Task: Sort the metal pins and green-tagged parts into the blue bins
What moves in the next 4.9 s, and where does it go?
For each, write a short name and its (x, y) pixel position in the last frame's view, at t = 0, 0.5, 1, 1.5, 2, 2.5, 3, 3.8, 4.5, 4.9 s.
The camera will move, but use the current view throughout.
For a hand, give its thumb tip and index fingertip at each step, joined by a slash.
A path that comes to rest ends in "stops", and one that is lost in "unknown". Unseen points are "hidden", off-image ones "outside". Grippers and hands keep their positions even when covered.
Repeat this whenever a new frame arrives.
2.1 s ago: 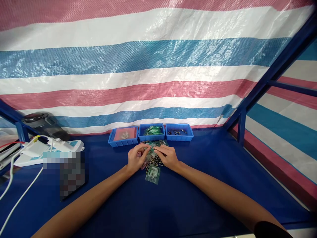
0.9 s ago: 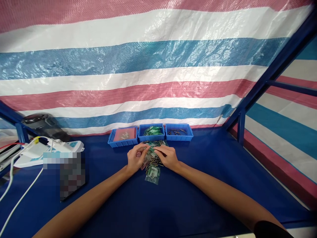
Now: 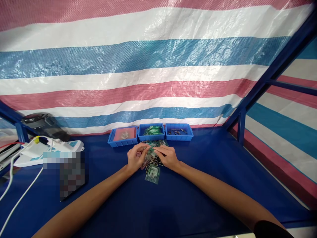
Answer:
left hand: (148, 149)/(147, 145) (148, 150)/(147, 146) (148, 150)/(147, 146) (148, 150)/(147, 146) (148, 149)/(148, 145) (150, 150)/(152, 149) (150, 150)/(152, 146) (151, 150)/(153, 147) (151, 151)/(153, 149) (150, 150)/(150, 148)
right hand: (155, 151)/(151, 149) (156, 151)/(152, 149) (156, 151)/(152, 150) (155, 151)/(152, 150) (156, 151)/(153, 149) (153, 152)/(155, 156) (155, 150)/(153, 148) (158, 149)/(157, 155) (156, 150)/(155, 153) (155, 151)/(154, 154)

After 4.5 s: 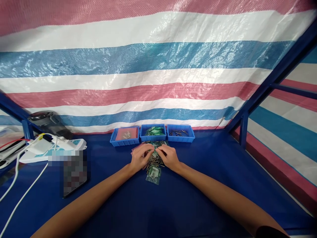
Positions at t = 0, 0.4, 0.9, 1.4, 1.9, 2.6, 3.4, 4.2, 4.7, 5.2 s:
left hand: (153, 151)/(154, 149) (152, 150)/(152, 148) (149, 147)/(151, 144) (148, 147)/(152, 145) (153, 147)/(154, 146) (151, 148)/(154, 146) (155, 151)/(156, 149) (147, 146)/(151, 144) (149, 149)/(155, 145) (154, 150)/(155, 146)
right hand: (157, 150)/(156, 153) (157, 151)/(155, 154) (170, 127)/(162, 134) (166, 150)/(163, 152) (157, 146)/(156, 147) (159, 148)/(156, 144) (159, 148)/(159, 153) (157, 152)/(159, 158) (158, 151)/(156, 152) (159, 149)/(156, 149)

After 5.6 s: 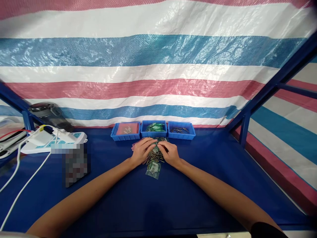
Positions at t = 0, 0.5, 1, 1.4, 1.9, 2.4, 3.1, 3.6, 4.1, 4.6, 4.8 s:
small green translucent plastic bag: (155, 147) (155, 147) (155, 147) (155, 147) (155, 147) (155, 147) (155, 147) (155, 147) (154, 144) (154, 138) (155, 139)
left hand: (154, 145)/(158, 140) (153, 144)/(155, 141) (152, 144)/(154, 140) (152, 145)/(156, 141) (152, 143)/(155, 139) (151, 143)/(153, 143) (151, 144)/(153, 140) (149, 142)/(152, 140) (148, 140)/(150, 138) (150, 139)/(152, 134) (154, 142)/(153, 139)
right hand: (159, 146)/(157, 146) (159, 146)/(158, 148) (160, 145)/(158, 148) (158, 147)/(156, 149) (161, 143)/(160, 147) (156, 147)/(157, 153) (156, 149)/(156, 153) (164, 131)/(163, 137) (155, 149)/(156, 143) (159, 139)/(157, 140) (159, 140)/(157, 141)

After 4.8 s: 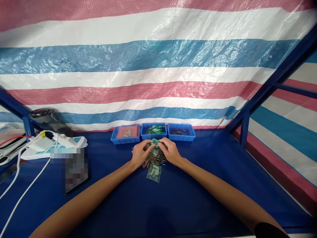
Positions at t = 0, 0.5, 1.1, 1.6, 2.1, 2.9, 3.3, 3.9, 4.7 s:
left hand: (154, 145)/(153, 142) (155, 147)/(153, 149) (155, 147)/(155, 146) (154, 147)/(154, 149) (155, 148)/(156, 148) (156, 149)/(156, 147) (155, 149)/(151, 154) (151, 146)/(148, 140) (149, 146)/(147, 144)
right hand: (159, 143)/(157, 144) (161, 144)/(161, 149) (159, 147)/(160, 149) (158, 149)/(160, 152) (159, 147)/(160, 149) (159, 147)/(161, 151) (160, 147)/(158, 148) (162, 145)/(159, 146) (158, 148)/(158, 150)

